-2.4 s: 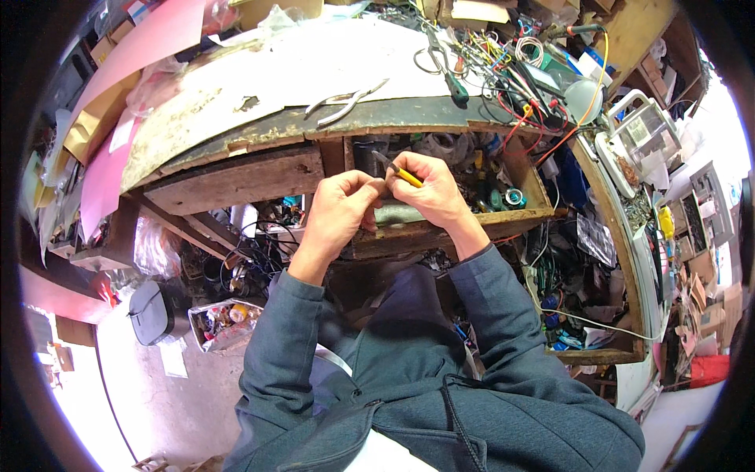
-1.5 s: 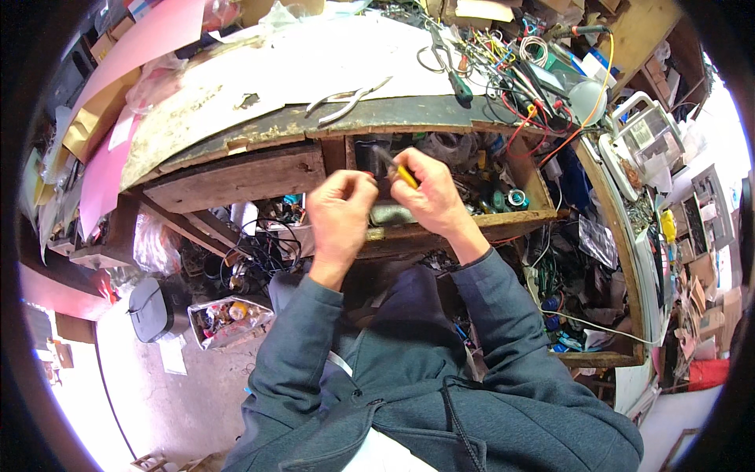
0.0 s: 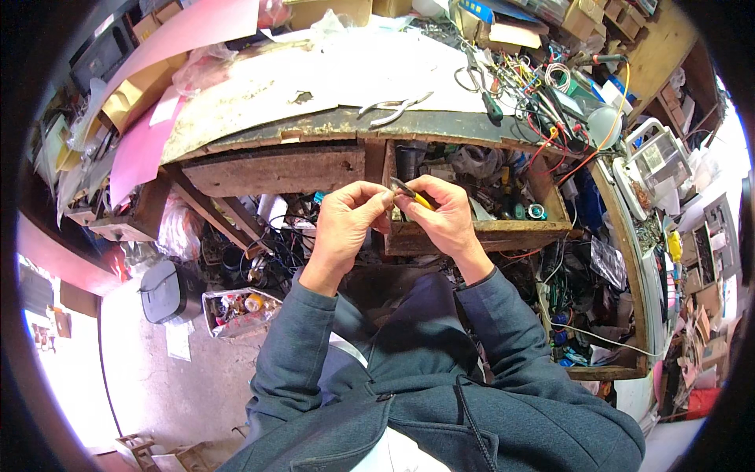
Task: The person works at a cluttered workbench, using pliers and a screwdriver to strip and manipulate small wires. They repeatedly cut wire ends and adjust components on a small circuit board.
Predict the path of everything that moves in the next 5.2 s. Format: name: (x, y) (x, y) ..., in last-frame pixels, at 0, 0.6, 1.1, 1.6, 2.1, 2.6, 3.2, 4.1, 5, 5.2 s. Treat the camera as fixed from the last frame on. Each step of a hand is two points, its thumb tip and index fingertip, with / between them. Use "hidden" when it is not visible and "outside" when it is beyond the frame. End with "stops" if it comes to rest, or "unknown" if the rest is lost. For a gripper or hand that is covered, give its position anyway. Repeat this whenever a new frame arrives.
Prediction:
yellow-handled wire cutters: (414, 195) (414, 203) (406, 200) (413, 200) (413, 206) (413, 208) (424, 198) (450, 214) (442, 179) (458, 172)
short thin red wire: (393, 199) (393, 204) (394, 209) (395, 207) (398, 213) (401, 218) (410, 209) (382, 187) (412, 181) (427, 175)
left hand: (386, 194)/(390, 197) (389, 197)/(393, 209) (391, 204)/(390, 201) (391, 207)/(389, 207) (391, 207)/(394, 212) (396, 221)/(391, 213) (405, 211)/(401, 204) (367, 176)/(365, 176) (403, 186)/(399, 181) (416, 180)/(414, 174)
right hand: (400, 201)/(400, 194) (398, 208)/(403, 198) (403, 207)/(406, 194) (402, 207)/(406, 204) (403, 213)/(409, 205) (404, 216)/(416, 214) (417, 207)/(420, 208) (436, 227)/(439, 226) (422, 183)/(422, 181) (440, 171)/(440, 183)

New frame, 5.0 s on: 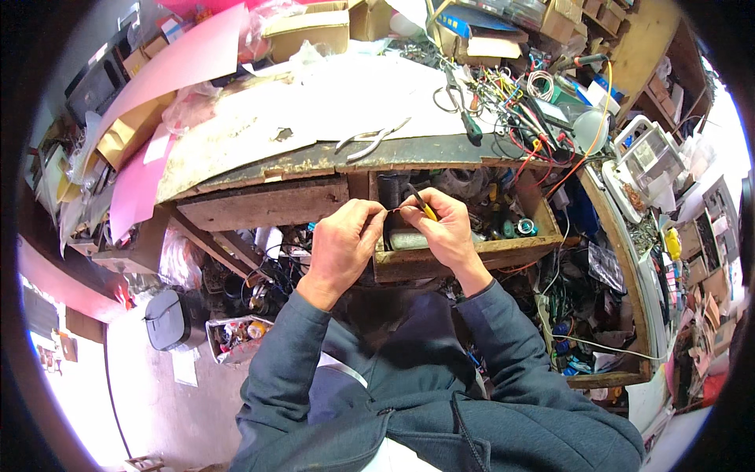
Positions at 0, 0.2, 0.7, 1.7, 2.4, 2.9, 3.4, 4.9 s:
yellow-handled wire cutters: (423, 205) (439, 197) (445, 201) (454, 188) (466, 198) (452, 209) stops
silver needle-nose pliers: (381, 135) (381, 135) (381, 135) (372, 115) (409, 213) (412, 225) (411, 217) (415, 213)
short thin red wire: (393, 210) (408, 203) (415, 198) (427, 191) (431, 187) (418, 198) hidden hidden
left hand: (384, 217)/(380, 212) (397, 210)/(394, 204) (401, 200)/(394, 188) (371, 132)/(370, 133) (418, 236)/(411, 230) (426, 252)/(418, 246) (415, 245)/(406, 236) (412, 234)/(416, 233)
right hand: (404, 211)/(404, 209) (421, 198)/(423, 209) (428, 194)/(429, 214) (439, 186)/(435, 201) (448, 185)/(446, 199) (432, 195)/(436, 208) (427, 201)/(433, 214) (428, 199)/(431, 205)

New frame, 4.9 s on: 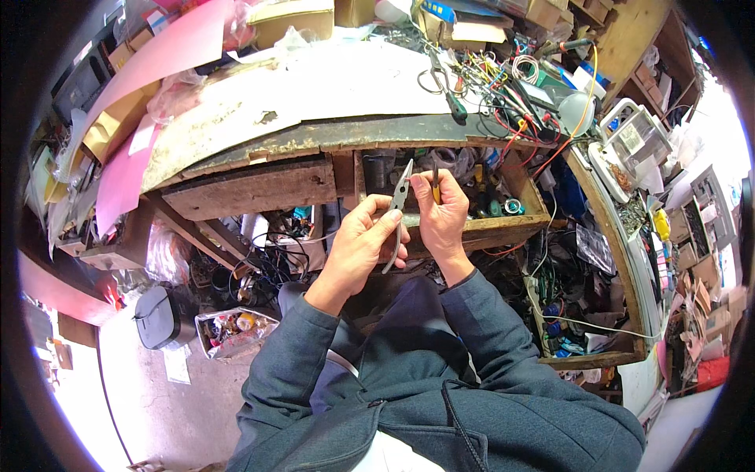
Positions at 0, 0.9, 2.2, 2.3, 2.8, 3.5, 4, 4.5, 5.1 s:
yellow-handled wire cutters: (435, 185) (444, 152) (464, 158) (470, 167) (348, 206) (432, 156) (456, 158) (432, 174) (426, 172)
silver needle-nose pliers: (401, 191) (415, 169) (386, 167) (395, 166) (385, 156) (392, 167) (387, 163) (392, 158) (382, 155)
left hand: (398, 212)/(402, 211) (415, 189)/(411, 189) (400, 188)/(400, 203) (399, 187)/(400, 202) (386, 193)/(389, 190) (394, 189)/(403, 195) (397, 185)/(397, 183) (409, 187)/(408, 188) (396, 184)/(397, 184)
right hand: (414, 176)/(417, 183) (428, 158)/(429, 165) (447, 159)/(453, 166) (453, 165)/(457, 173) (359, 195)/(351, 180) (412, 160)/(412, 160) (437, 165)/(438, 165) (414, 181)/(416, 180) (405, 179)/(409, 177)

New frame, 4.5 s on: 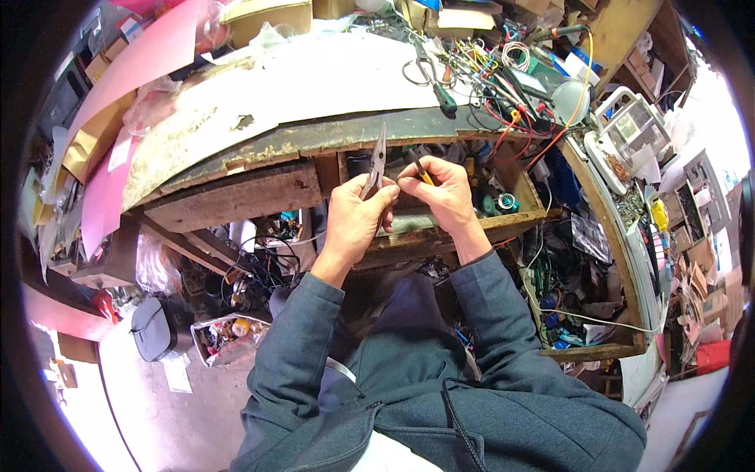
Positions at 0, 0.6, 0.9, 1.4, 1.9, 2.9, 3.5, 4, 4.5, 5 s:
yellow-handled wire cutters: (422, 172) (416, 170) (413, 179) (413, 181) (436, 171) (418, 175) (419, 175) (416, 191) stops
left hand: (398, 188)/(397, 188) (384, 186)/(386, 185) (389, 187)/(390, 187) (391, 187)/(391, 189) (387, 187)/(387, 187) (381, 181)/(383, 183) (392, 189)/(394, 190) (392, 190)/(393, 193) (395, 189)/(393, 190) (395, 186)/(392, 186)
right hand: (404, 181)/(405, 179) (394, 179)/(398, 177) (396, 185)/(396, 185) (398, 189)/(401, 183) (424, 164)/(425, 165) (403, 184)/(403, 181) (402, 181)/(402, 180) (403, 194)/(407, 185) (411, 196)/(413, 183) (411, 190)/(415, 177)

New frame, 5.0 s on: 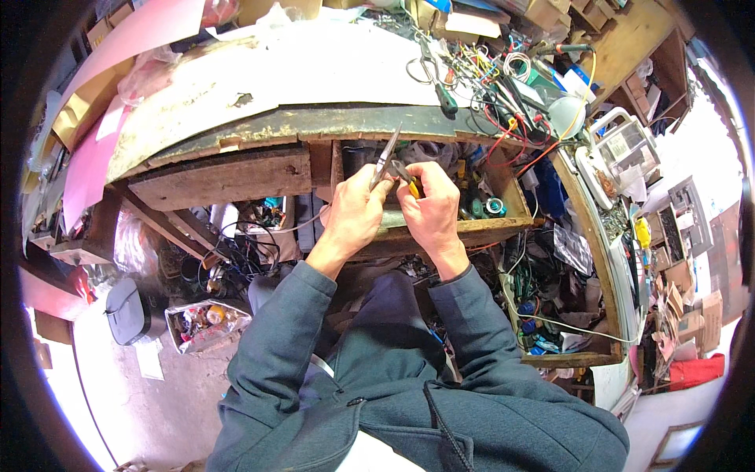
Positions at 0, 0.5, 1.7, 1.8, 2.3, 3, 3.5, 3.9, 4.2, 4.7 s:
yellow-handled wire cutters: (409, 183) (455, 163) (418, 185) (419, 188) (424, 171) (434, 163) (445, 166) (420, 167) (417, 170) (423, 167)
right hand: (405, 186)/(411, 173) (440, 159)/(444, 156) (409, 194)/(410, 179) (409, 195)/(411, 182) (408, 181)/(407, 178) (414, 166)/(417, 168) (428, 160)/(427, 165) (398, 170)/(399, 172) (394, 173)/(396, 174) (403, 169)/(402, 169)

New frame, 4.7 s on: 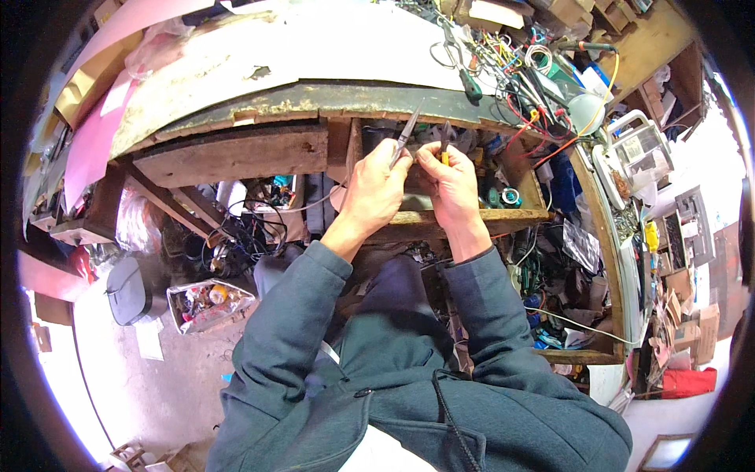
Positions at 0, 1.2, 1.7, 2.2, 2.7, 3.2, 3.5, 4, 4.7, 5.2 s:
yellow-handled wire cutters: (445, 151) (435, 164) (462, 46) (446, 36) (432, 27) (426, 162) (436, 156) (413, 184) (410, 187) (426, 177)
silver needle-nose pliers: (406, 133) (391, 135) (394, 133) (396, 138) (387, 129) (370, 129) (369, 132) (358, 139) (344, 146) (353, 166)
short thin red wire: hidden (414, 158) hidden hidden hidden (400, 162) (403, 161) (385, 178) (376, 189) (393, 171)
left hand: (408, 157)/(404, 161) (399, 155)/(406, 159) (398, 157)/(400, 154) (401, 163)/(401, 161) (397, 154)/(396, 163) (395, 156)/(394, 157) (389, 159)/(387, 166) (373, 172)/(367, 179) (356, 173)/(363, 180) (356, 198)/(364, 203)
right hand: (424, 152)/(423, 152) (422, 164)/(428, 156) (450, 56)/(450, 59) (413, 38)/(419, 38) (417, 38)/(421, 40) (409, 163)/(417, 162) (412, 161)/(411, 150) (397, 192)/(398, 184) (393, 192)/(394, 196) (406, 179)/(405, 183)

